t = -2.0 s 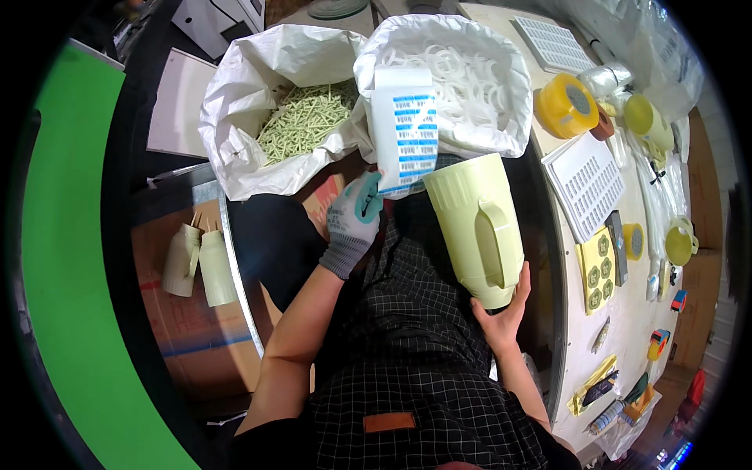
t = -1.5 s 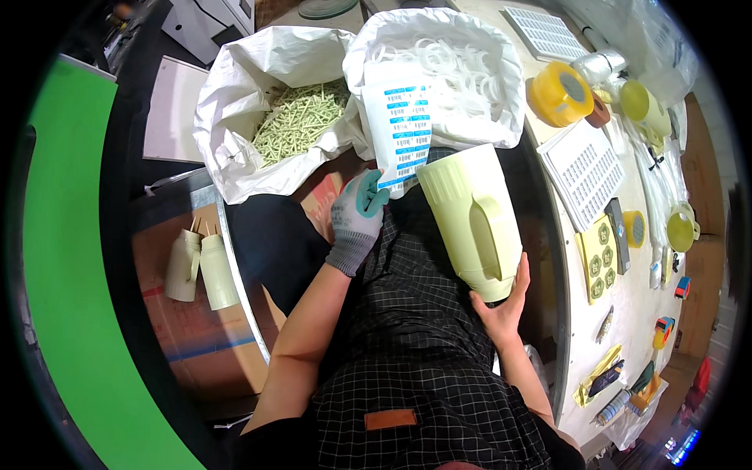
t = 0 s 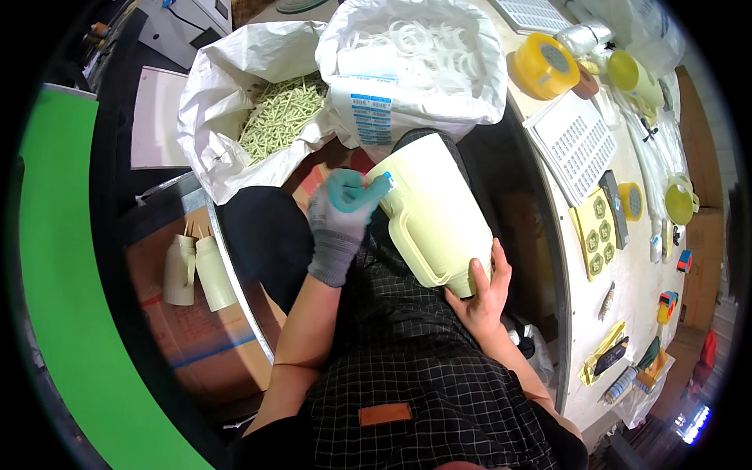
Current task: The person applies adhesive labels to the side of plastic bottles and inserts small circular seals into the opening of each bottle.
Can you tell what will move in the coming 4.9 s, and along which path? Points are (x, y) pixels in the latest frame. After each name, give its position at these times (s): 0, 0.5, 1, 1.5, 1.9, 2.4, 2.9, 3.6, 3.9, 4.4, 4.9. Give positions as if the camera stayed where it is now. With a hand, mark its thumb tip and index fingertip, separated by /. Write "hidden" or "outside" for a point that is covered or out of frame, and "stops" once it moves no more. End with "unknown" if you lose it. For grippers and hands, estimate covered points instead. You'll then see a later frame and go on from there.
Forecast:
pale green plastic bottle with handle: (435, 214) (400, 252) (363, 215) (394, 237) (390, 196) (390, 196) (390, 196) (386, 218) stops
small metal utility knife: (606, 301) (606, 301) (606, 301) (613, 249) (605, 146) (588, 135) (596, 134) (438, 217) (431, 221) stops
clear brand logo sticker: hidden hidden hidden hidden hidden (574, 123) (579, 111) (401, 206) (402, 212) (409, 210) (399, 211)
left hand: (379, 190)/(361, 183) (330, 252)/(327, 239) (377, 186)/(346, 147) (480, 195)/(476, 141) (544, 195)/(558, 159) unknown
right hand: (451, 284)/(473, 257) (422, 248)/(444, 182) (605, 267)/(618, 267) (613, 243)/(612, 235) (589, 138)/(592, 136) (578, 136)/(581, 133) (581, 129)/(581, 115) (424, 229)/(408, 204) (421, 236)/(404, 212) (436, 233)/(417, 210) (425, 233)/(407, 211)

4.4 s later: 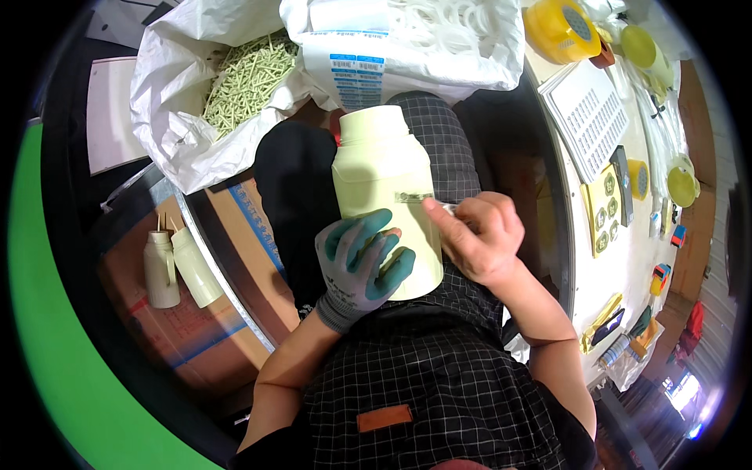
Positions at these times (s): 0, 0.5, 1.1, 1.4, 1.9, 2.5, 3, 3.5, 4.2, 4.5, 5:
pale green plastic bottle with handle: (385, 200) (385, 200) (383, 200) (377, 205) (373, 213) (374, 175) (374, 175) (374, 175) (384, 203) (378, 203) (387, 202)
small metal utility knife: (449, 210) (442, 210) (433, 213) (443, 218) (605, 227) (619, 216) (632, 227) (587, 224) (448, 236) (414, 254) (434, 261)
blue and white barcode sticker: hidden hidden hidden hidden (410, 253) hidden hidden (467, 264) hidden hidden hidden
clear brand logo sticker: (412, 197) (400, 198) (403, 195) (376, 192) hidden hidden hidden hidden hidden hidden hidden
green flower-shaped sticker: (618, 193) (618, 193) (618, 193) (618, 193) (618, 193) (618, 193) (635, 208) (570, 185) (374, 217) (371, 220) (386, 209)
left hand: (405, 253)/(394, 231) (401, 251)/(390, 231) (400, 253)/(394, 228) (354, 146)/(331, 109) (361, 116)/(354, 80) (563, 230)/(581, 201) (562, 233)/(581, 203) (535, 173)/(527, 165) (362, 213)/(355, 211) (358, 212)/(333, 215) (302, 211)/(290, 234)
right hand: (444, 222)/(424, 201) (429, 220)/(412, 201) (435, 215)/(428, 188) (423, 221)/(425, 194) (587, 213)/(587, 205) (596, 205)/(599, 204) (628, 212)/(631, 202) (540, 214)/(549, 194) (421, 234)/(437, 196) (395, 262)/(399, 220) (420, 257)/(417, 231)

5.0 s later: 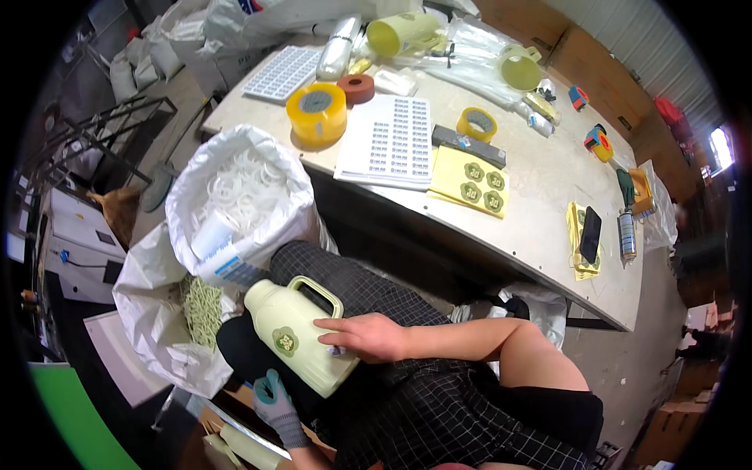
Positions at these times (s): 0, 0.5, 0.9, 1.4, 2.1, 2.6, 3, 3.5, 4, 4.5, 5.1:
pale green plastic bottle with handle: (302, 334) (436, 60) (461, 80) stops
pale green plastic bottle with handle: (249, 450) (249, 450) (249, 450) (249, 450) (245, 349) (285, 371) (308, 371) (202, 355) (319, 358) (318, 359) (327, 342)
small metal utility knife: (337, 349) (466, 72) (441, 155) (445, 158) (452, 163) stops
green flower-shaped sticker: (286, 341) (437, 27) (476, 54) stops
pale green plastic sprue stick: (219, 424) (219, 424) (219, 424) (219, 424) (235, 414) (264, 395) (305, 410) hidden hidden hidden hidden
left hand: (271, 371)/(276, 389) (270, 370)/(275, 387) (273, 378)/(277, 382) (291, 458)/outside (242, 421)/(230, 402) (302, 395)/(238, 393) (315, 397)/(293, 391) (214, 374)/(151, 401) (350, 384)/(308, 369) (293, 399)/(279, 386) (351, 361)/(316, 340)
right hand: (352, 350)/(322, 339) (459, 70)/(467, 46) (443, 162)/(443, 136) (398, 268)/(386, 265) (268, 345)/(234, 276) (298, 404)/(250, 358) (297, 401)/(264, 367) (207, 383)/(160, 368) (349, 345)/(293, 328) (293, 344)/(293, 340) (294, 190)/(297, 187)

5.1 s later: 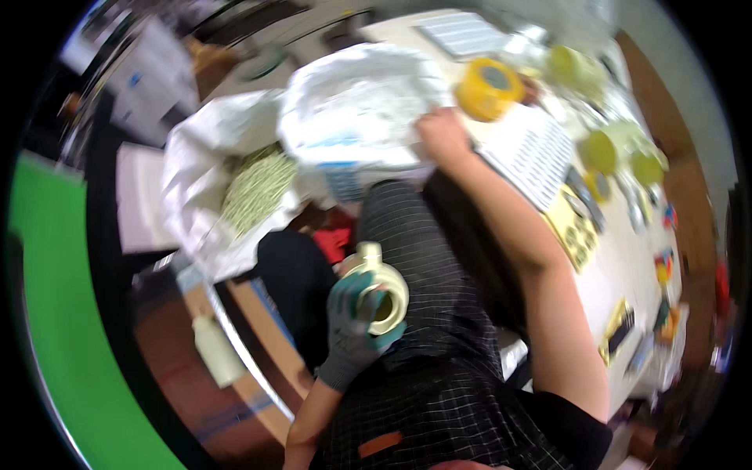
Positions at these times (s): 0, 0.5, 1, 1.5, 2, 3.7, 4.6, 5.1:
pale green plastic bottle with handle: (374, 291) (348, 289) (343, 292) (362, 289) (357, 282) (377, 301) (378, 303) (380, 292)
roll strip of blue barcode labels: (338, 167) (338, 167) (338, 167) (338, 167) (338, 167) (328, 179) (325, 180) (314, 176)
blue and white barcode sticker: hidden hidden hidden hidden hidden hidden (316, 168) (309, 187)
left hand: (397, 322)/(382, 286) (376, 319)/(354, 280) (370, 312)/(342, 287) (376, 318)/(355, 305) (371, 307)/(357, 282) (314, 177)/(305, 160) (312, 174)/(306, 160) (297, 199)/(287, 191)
right hand: (417, 137)/(420, 136) (394, 129)/(395, 132) (363, 288)/(365, 274) (384, 319)/(371, 298) (380, 321)/(374, 303) (427, 331)/(420, 274) (427, 339)/(421, 274) (427, 335)/(428, 266)

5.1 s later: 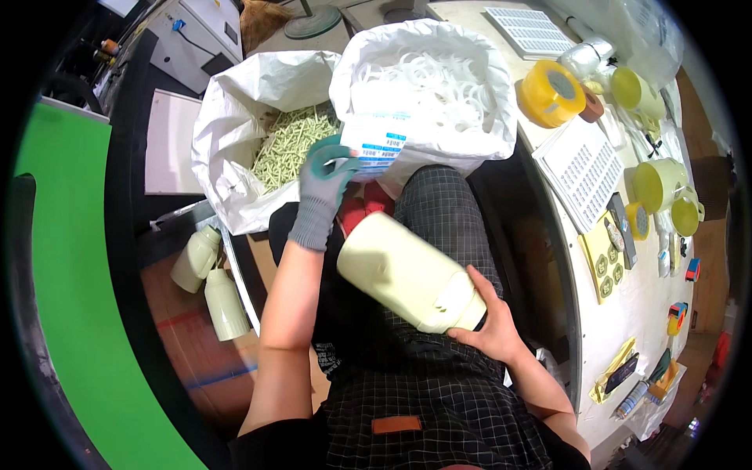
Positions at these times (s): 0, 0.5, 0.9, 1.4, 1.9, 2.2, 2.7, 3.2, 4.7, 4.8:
pale green plastic bottle with handle: (410, 275) (401, 250) (405, 250) (386, 292) (388, 268) (383, 272) (383, 272) (383, 272) (411, 280) (411, 279)
roll strip of blue barcode labels: (376, 141) (388, 131) stops
small metal utility knife: (615, 235) (615, 235) (615, 235) (615, 235) (608, 225) (618, 225) (591, 169) (606, 171) (429, 275) (458, 254)
blue and white barcode sticker: (368, 150) (346, 233) (353, 229) hidden hidden hidden hidden hidden hidden hidden
clear brand logo sticker: hidden hidden hidden hidden hidden hidden (581, 158) (596, 147) (417, 271) (415, 270)
left hand: (351, 160)/(343, 149) (327, 244)/(325, 239) (335, 243)/(316, 236) (352, 305)/(347, 284) (402, 275)/(404, 246) (518, 252)/(533, 213) (547, 240)/(567, 200) (553, 242)/(565, 201) (417, 318)/(411, 301) (416, 319)/(411, 298)
right hand: (449, 334)/(470, 265) (425, 323)/(458, 258) (426, 327)/(459, 265) (389, 227)/(396, 207) (606, 235)/(608, 229) (611, 222)/(617, 212) (584, 167)/(587, 168) (591, 158)/(592, 148) (447, 277)/(433, 259) (461, 271)/(452, 249)

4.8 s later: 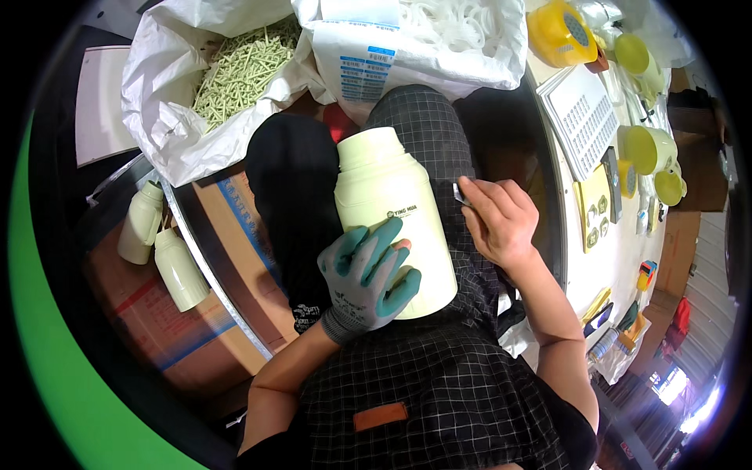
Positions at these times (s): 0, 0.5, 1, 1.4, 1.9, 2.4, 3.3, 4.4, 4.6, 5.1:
pale green plastic bottle with handle: (394, 221) (376, 233) (425, 178) (425, 178) (425, 178) (425, 178) (391, 214) (532, 122) (660, 100) (674, 122)
small metal utility knife: (462, 196) (422, 267) (599, 230) (596, 221) (593, 236) (587, 257) (445, 193) hidden hidden (594, 165)
clear brand logo sticker: (402, 211) (339, 224) hidden hidden hidden hidden hidden hidden hidden hidden
green flower-shaped sticker: (594, 218) (594, 218) (594, 218) (594, 218) (579, 230) (558, 245) (408, 224) (557, 110) (686, 111) hidden
left hand: (405, 269)/(400, 248) (341, 143)/(336, 117) (502, 149)/(516, 119) (570, 210)/(578, 194) (560, 219)/(576, 188) (506, 268)/(536, 240) (400, 284)/(389, 255) (463, 274)/(453, 235) (455, 261)/(457, 225) (353, 244)/(339, 227)
right hand: (458, 213)/(452, 189) (408, 264)/(414, 235) (595, 223)/(594, 222) (589, 214)/(592, 220) (582, 221)/(595, 231) (567, 243)/(581, 247) (419, 206)/(446, 192) (552, 186)/(572, 193) (658, 141)/(673, 152) (578, 159)/(595, 160)

